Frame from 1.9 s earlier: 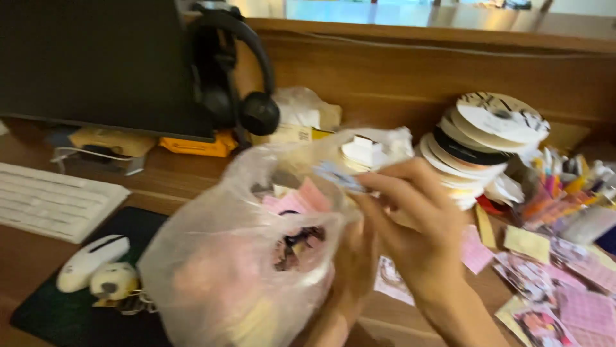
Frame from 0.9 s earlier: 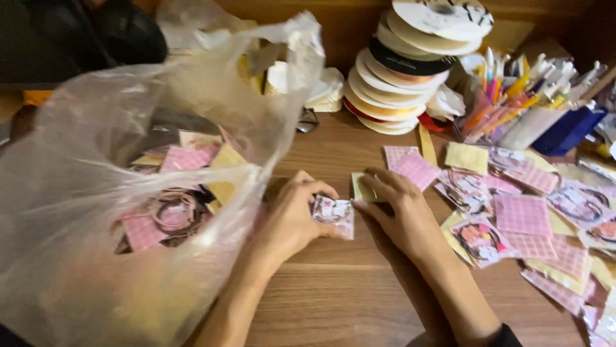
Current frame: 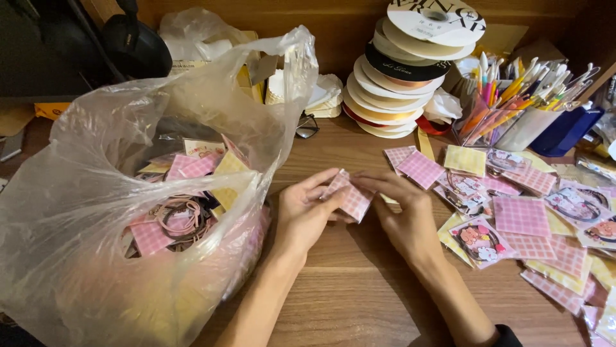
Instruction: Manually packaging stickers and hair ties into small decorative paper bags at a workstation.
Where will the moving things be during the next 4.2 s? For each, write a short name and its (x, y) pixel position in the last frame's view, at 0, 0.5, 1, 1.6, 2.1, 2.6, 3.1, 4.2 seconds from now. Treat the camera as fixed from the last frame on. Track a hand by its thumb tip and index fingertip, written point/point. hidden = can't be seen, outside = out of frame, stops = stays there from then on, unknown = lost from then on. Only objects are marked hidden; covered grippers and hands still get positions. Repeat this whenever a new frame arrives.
salmon checkered packet: (347, 196) (341, 191) (349, 196) (353, 189) (360, 196) (360, 192) (356, 189) (350, 188)
left hand: (347, 191)/(338, 173) (348, 182)/(344, 174) (363, 191)/(356, 183) (360, 197)/(363, 185) (358, 199)/(360, 181) (351, 194)/(348, 177) (351, 192)/(345, 178) (345, 191)/(342, 177)
right hand: (370, 197)/(350, 181) (346, 200)/(344, 175) (361, 189)/(353, 181) (356, 191)/(354, 179) (373, 188)/(373, 176) (388, 177)/(386, 168) (395, 174)/(384, 177) (364, 188)/(361, 191)

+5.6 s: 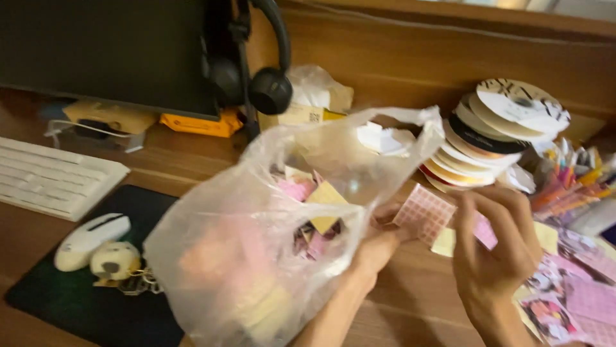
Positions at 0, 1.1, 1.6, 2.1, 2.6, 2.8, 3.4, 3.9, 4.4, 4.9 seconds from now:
salmon checkered packet: (424, 215) (426, 240) (423, 250) (429, 239) (434, 241) (435, 241) (427, 247) (425, 258) (429, 256) (428, 248)
left hand: (428, 225)/(420, 205) (438, 238)/(431, 233) (436, 245)/(433, 239) (438, 242)/(433, 234) (447, 244)/(439, 236) (446, 245)/(438, 237) (456, 235)/(447, 258) (457, 252)/(443, 278) (437, 238)/(437, 265) (429, 226)/(434, 257)
right hand: (464, 194)/(460, 198) (447, 244)/(471, 215) (448, 248)/(450, 239) (491, 220)/(471, 217) (450, 227)/(444, 221) (449, 229)/(445, 223) (438, 233)/(439, 238) (441, 237)/(438, 257) (450, 232)/(442, 244) (467, 230)/(436, 221)

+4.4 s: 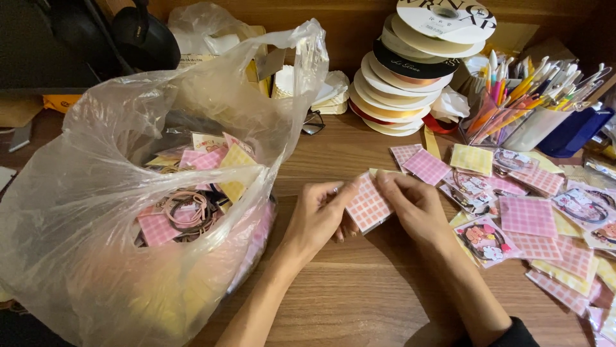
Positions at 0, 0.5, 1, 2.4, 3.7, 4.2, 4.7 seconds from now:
salmon checkered packet: (367, 202) (364, 194) (365, 193) (280, 114) (203, 155) stops
yellow checkered packet: (385, 174) hidden hidden hidden (388, 169) (393, 171) (366, 183)
left hand: (359, 182)/(362, 212) (348, 172)/(358, 203) (343, 170)/(354, 207) (315, 160)/(332, 155) (355, 173)/(351, 172) (374, 180)/(364, 173) (361, 180)/(358, 170)
right hand: (375, 174)/(369, 187) (386, 168)/(359, 165) (389, 165)/(364, 166) (286, 128)/(267, 91) (399, 168)/(389, 168) (384, 175)/(393, 161) (354, 208)/(365, 162)

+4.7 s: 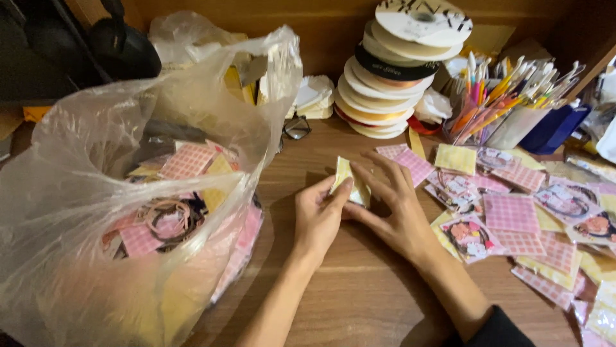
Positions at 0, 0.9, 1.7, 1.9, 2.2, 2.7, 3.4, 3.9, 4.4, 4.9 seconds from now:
yellow checkered packet: (350, 183) (347, 189) (362, 182) (362, 182) (368, 182) (368, 189) (351, 187) (352, 190) (334, 175) (339, 176)
blue hair tie: hidden hidden hidden hidden hidden hidden hidden hidden (384, 173) (342, 231)
left hand: (348, 181)/(345, 172) (354, 180)/(349, 179) (362, 193)/(370, 188) (361, 192)/(369, 187) (361, 193)/(368, 187) (360, 190)/(361, 181) (349, 191)/(344, 180) (352, 195)/(346, 183) (333, 182)/(323, 162) (341, 182)/(336, 174)
right hand: (341, 209)/(350, 163) (358, 189)/(358, 172) (362, 186)/(363, 175) (366, 185)/(366, 175) (377, 182)/(378, 173) (390, 169)/(390, 160) (391, 169)/(372, 165) (369, 182)/(360, 179) (395, 161)/(392, 160) (360, 191)/(363, 181)

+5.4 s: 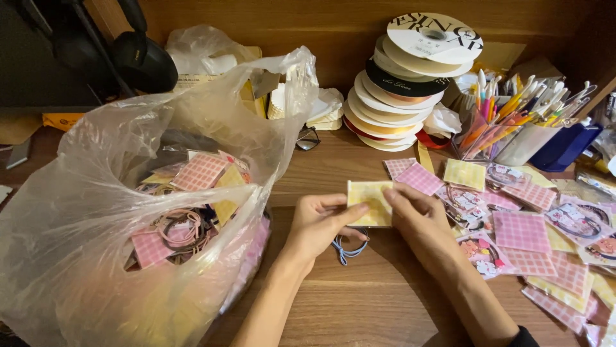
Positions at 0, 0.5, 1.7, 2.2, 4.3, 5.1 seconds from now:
yellow checkered packet: (371, 203) (375, 207) (365, 207) (366, 205) (232, 125) (177, 168)
blue hair tie: (350, 245) (350, 245) (350, 245) (350, 245) (236, 122) (195, 184)
left hand: (370, 206)/(365, 200) (376, 208)/(372, 204) (357, 185)/(358, 187) (352, 185)/(353, 185) (312, 156)/(318, 182) (359, 187)/(363, 202)
right hand: (374, 192)/(367, 184) (374, 195)/(371, 191) (378, 190)/(370, 196) (386, 184)/(373, 188) (207, 110)/(199, 83) (395, 195)/(412, 176)

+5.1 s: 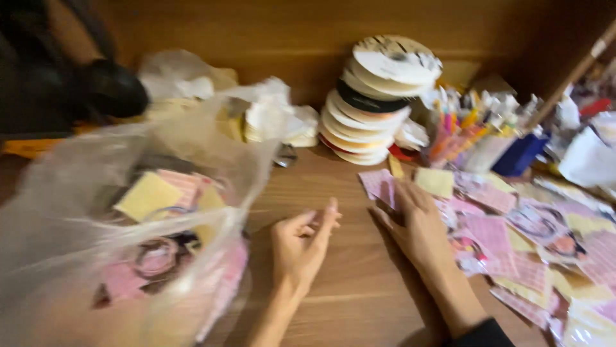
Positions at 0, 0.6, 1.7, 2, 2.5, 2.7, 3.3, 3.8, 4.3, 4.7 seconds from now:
bright pink checkered packet: (390, 194) (324, 199) (330, 206) (326, 210) (334, 212) (336, 214) (341, 217) (344, 218) (347, 217) (350, 217)
pale pink checkered packet: (373, 182) (341, 195) hidden hidden (333, 199) stops
left hand: (334, 205)/(340, 219) (333, 207)/(336, 205) (338, 208)/(333, 209) (336, 206)/(334, 214) (346, 211)/(340, 216) (349, 213)/(344, 217) (346, 219)/(347, 218) (346, 223)/(350, 221) (347, 226)/(353, 225) (343, 218)/(347, 217)
right hand: (371, 210)/(385, 190) (328, 232)/(326, 213) (345, 214)/(352, 189) (336, 223)/(339, 198) (345, 216)/(346, 202) (351, 211)/(347, 204) (358, 212)/(356, 210) (361, 210)/(360, 210) (369, 206)/(366, 204) (376, 199)/(372, 200)

